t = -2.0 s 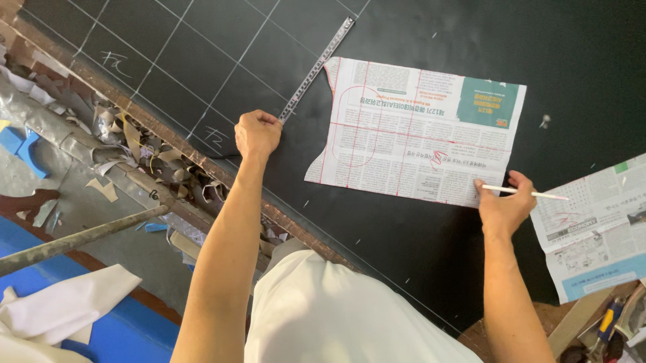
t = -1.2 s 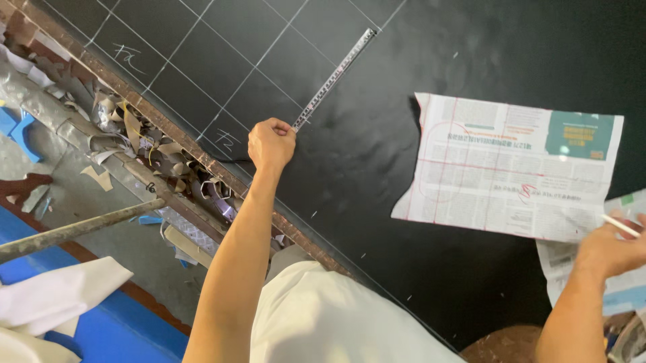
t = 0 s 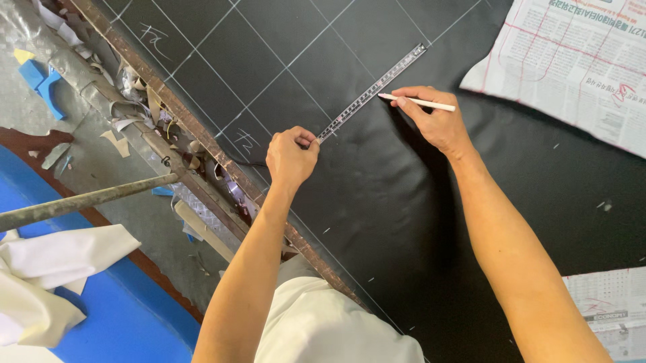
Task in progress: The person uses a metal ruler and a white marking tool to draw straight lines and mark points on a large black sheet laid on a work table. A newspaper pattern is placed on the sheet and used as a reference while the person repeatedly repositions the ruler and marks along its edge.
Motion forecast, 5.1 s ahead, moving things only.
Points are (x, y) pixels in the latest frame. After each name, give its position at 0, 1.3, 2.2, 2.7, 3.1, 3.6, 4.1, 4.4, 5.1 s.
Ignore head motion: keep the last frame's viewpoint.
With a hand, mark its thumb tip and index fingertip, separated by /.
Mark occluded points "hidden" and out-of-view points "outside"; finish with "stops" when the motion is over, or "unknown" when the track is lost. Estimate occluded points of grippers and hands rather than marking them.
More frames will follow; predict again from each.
white marking pen: (417, 102) (417, 104) (466, 65) (464, 64) (468, 64) (464, 61) (463, 62) (473, 73) outside
newspaper pattern with blue strip: (614, 313) (614, 313) (614, 313) (614, 313) (614, 313) (614, 313) (614, 313) (614, 313) outside
right hand: (399, 101)/(395, 94) (396, 100)/(392, 94) (449, 59)/(443, 54) (446, 57)/(440, 53) (448, 57)/(443, 54) (446, 55)/(442, 54) (446, 57)/(441, 55) (457, 64)/(451, 56) (577, 358)/(582, 347)

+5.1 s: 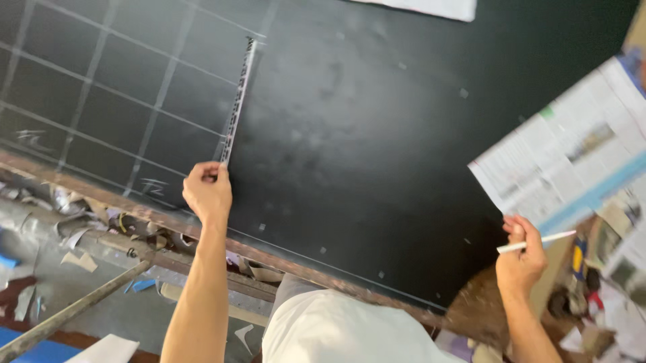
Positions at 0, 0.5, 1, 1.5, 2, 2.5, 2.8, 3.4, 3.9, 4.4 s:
metal tape measure: (237, 107) (442, 205) (474, 195) stops
white marking pen: (536, 241) (532, 225) (574, 174) (566, 199) (555, 213) (526, 206) (516, 203) (511, 201) (514, 198) (517, 198)
newspaper pattern with blue strip: (565, 151) (589, 171) (617, 131) (626, 138) stops
left hand: (223, 164)/(219, 166) (419, 261)/(414, 262) (445, 246)/(441, 248) (442, 244)/(440, 248) (441, 245)/(439, 250) stops
right hand: (514, 226)/(515, 215) (499, 227)/(517, 209) (554, 179)/(550, 172) (542, 200)/(539, 193) (540, 211)/(530, 194) (534, 197)/(498, 197) (494, 205)/(490, 199) (490, 204)/(483, 196) (494, 200)/(485, 193) (497, 199)/(488, 192)

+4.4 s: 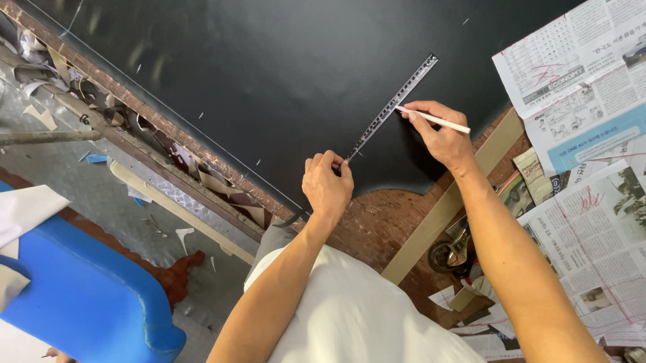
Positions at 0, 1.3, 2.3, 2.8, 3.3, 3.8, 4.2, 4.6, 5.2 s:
metal tape measure: (390, 107) (387, 108) (386, 107) (387, 107) (386, 108) (389, 111) outside outside outside
white marking pen: (433, 119) (430, 115) (473, 65) (474, 64) (470, 65) (492, 63) (459, 50) outside outside
left hand: (344, 163)/(341, 166) (344, 164)/(340, 166) (344, 164)/(340, 166) (345, 164)/(341, 167) (344, 164)/(340, 165) (345, 169)/(339, 171) (199, 24)/(190, 23) outside outside
right hand: (411, 114)/(405, 106) (408, 110)/(405, 106) (450, 60)/(447, 56) (449, 58)/(446, 57) (446, 58)/(445, 59) (481, 38)/(471, 29) (448, 33)/(452, 23) outside outside

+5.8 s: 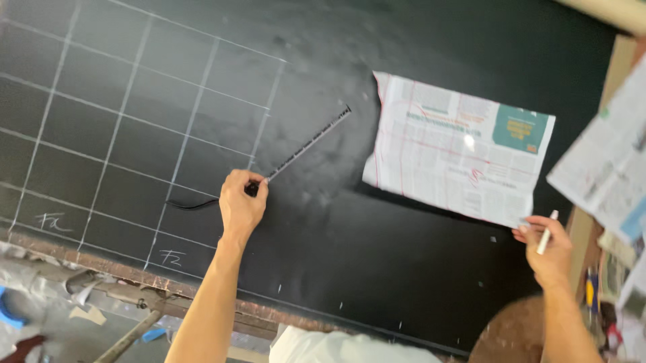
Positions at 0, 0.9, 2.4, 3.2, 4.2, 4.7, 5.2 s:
metal tape measure: (306, 145) (375, 209) (367, 223) (367, 221) (366, 221) (382, 217) (384, 217)
white marking pen: (547, 233) (515, 296) (439, 220) stops
newspaper pattern with green ad: (459, 148) (481, 248) stops
left hand: (265, 181)/(260, 182) (330, 221)/(326, 221) (319, 232)/(316, 232) (318, 230)/(314, 228) (318, 229)/(313, 229) (353, 224)/(348, 221) (356, 222)/(351, 220)
right hand: (523, 224)/(526, 218) (503, 285)/(505, 278) (420, 212)/(422, 206) stops

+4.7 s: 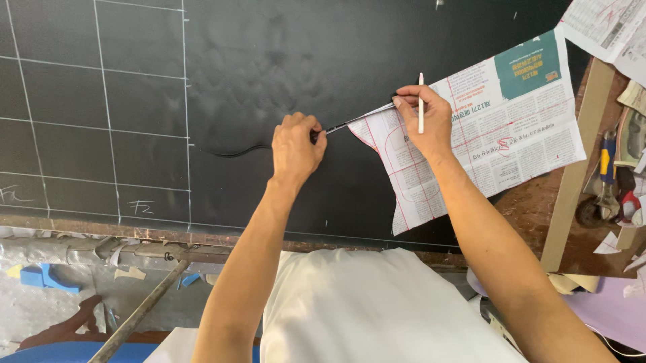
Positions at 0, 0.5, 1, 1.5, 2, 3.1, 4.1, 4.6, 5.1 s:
white marking pen: (421, 103) (421, 104) (420, 104) (413, 112) (400, 118) stops
right hand: (396, 100)/(397, 93) (397, 101)/(398, 93) (396, 105)/(397, 93) (385, 114)/(396, 99) (361, 133)/(391, 95) stops

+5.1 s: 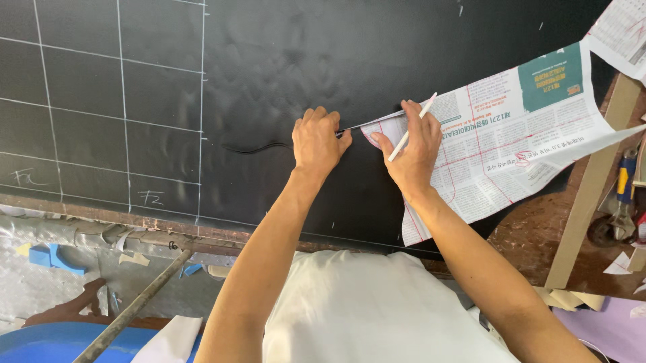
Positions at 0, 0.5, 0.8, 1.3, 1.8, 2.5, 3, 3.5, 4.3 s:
metal tape measure: (372, 121) (371, 122) (340, 76) outside outside outside stops
white marking pen: (413, 127) (413, 127) (418, 126) (425, 90) (378, 34) outside outside outside outside
newspaper pattern with green ad: (492, 139) (492, 136) (489, 135) (466, 66) (441, 19) outside stops
left hand: (347, 133)/(335, 130) (347, 133)/(336, 129) (315, 100)/(297, 107) (205, 21)/(196, 40) (209, 25)/(199, 44) stops
right hand: (373, 137)/(403, 106) (374, 136)/(405, 104) (380, 132)/(410, 98) (389, 94)/(412, 58) (354, 47)/(356, 13) outside outside outside outside

